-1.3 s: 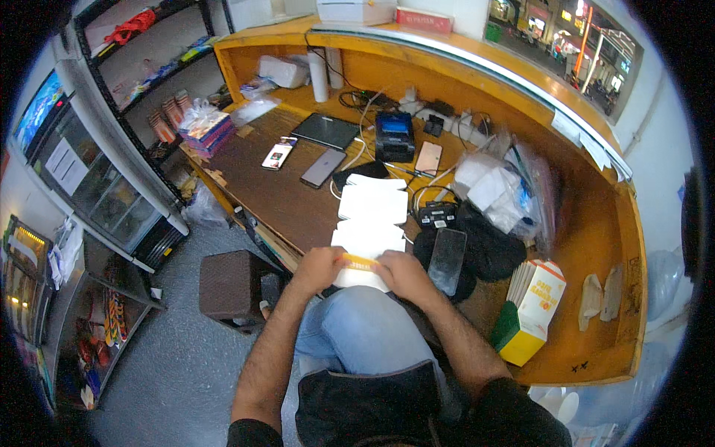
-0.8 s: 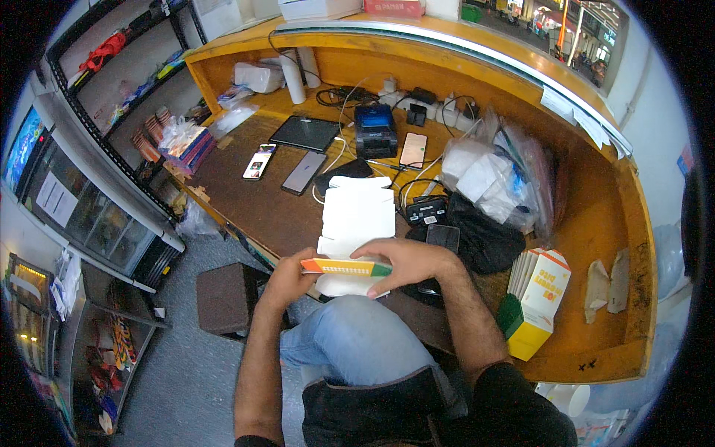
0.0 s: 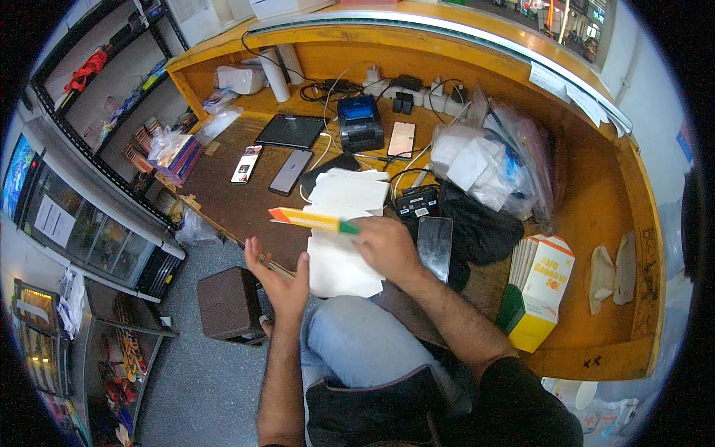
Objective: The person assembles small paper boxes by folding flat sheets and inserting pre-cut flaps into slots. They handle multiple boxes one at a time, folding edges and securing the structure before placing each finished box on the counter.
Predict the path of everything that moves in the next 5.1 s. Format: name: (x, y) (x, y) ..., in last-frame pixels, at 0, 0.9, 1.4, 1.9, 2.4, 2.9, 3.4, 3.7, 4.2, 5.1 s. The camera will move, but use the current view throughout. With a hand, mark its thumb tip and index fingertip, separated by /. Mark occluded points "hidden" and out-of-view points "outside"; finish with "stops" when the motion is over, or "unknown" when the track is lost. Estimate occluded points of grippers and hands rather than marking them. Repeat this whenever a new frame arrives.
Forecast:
bundle of flat paper box blanks: (315, 221) (354, 241) (346, 240) (333, 246) (308, 248) (302, 251) (311, 247) (311, 246) (318, 248) (321, 248)
left hand: (306, 255)/(257, 237) (321, 281)/(315, 280) (309, 280)/(303, 272) (314, 269)/(311, 265) (325, 280)/(332, 265) (308, 269)/(309, 264) (348, 276)/(350, 273) (345, 272)/(347, 268) (340, 280)/(347, 272) (336, 285)/(343, 277)
right hand: (353, 240)/(348, 224) (331, 277)/(332, 270) (350, 269)/(352, 265) (365, 268)/(357, 256) (351, 260)/(352, 259) (375, 265)/(366, 253) (377, 269)/(382, 265) (381, 225)/(385, 206) (388, 238)/(392, 230) (372, 240)/(374, 225)

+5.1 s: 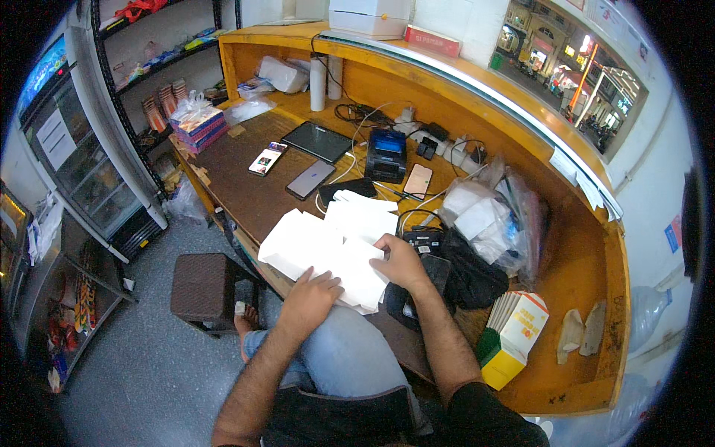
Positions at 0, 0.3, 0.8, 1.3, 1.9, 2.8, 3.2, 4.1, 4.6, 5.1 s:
bundle of flat paper box blanks: (324, 258) (322, 258) (320, 259) (333, 258) (331, 260) (323, 262) (325, 256) (311, 263) (317, 263) (310, 264)
left hand: (331, 297)/(338, 291) (335, 299)/(339, 294) (337, 298)/(342, 293) (344, 294)/(350, 283) (354, 301)/(352, 273) (357, 301)/(352, 277) (354, 300)/(351, 274) (336, 282)/(332, 281) (335, 295)/(326, 276) unknown
right hand: (372, 264)/(377, 251) (373, 264)/(371, 260) (345, 252)/(355, 244) (352, 250)/(358, 236) (327, 232)/(342, 217) (317, 236)/(330, 228) (312, 220)/(320, 213) (346, 284)/(347, 275) (345, 291)/(342, 279) (349, 283)/(346, 279)

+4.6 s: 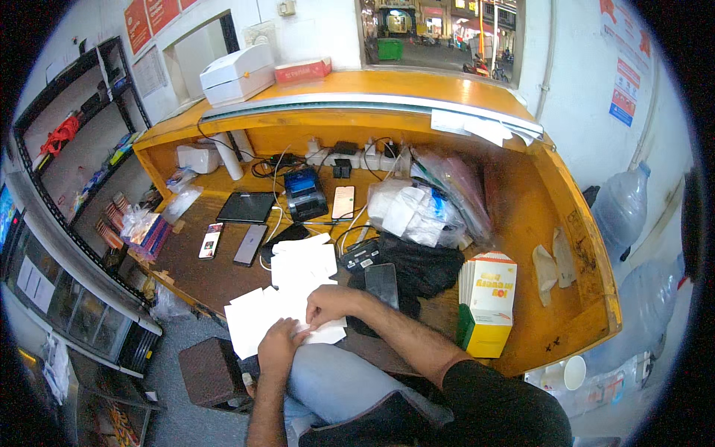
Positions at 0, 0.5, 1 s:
left hand: (308, 337)/(294, 324) outside unknown
right hand: (316, 329)/(310, 321) (316, 321)/(313, 319) (311, 270)/(314, 268)

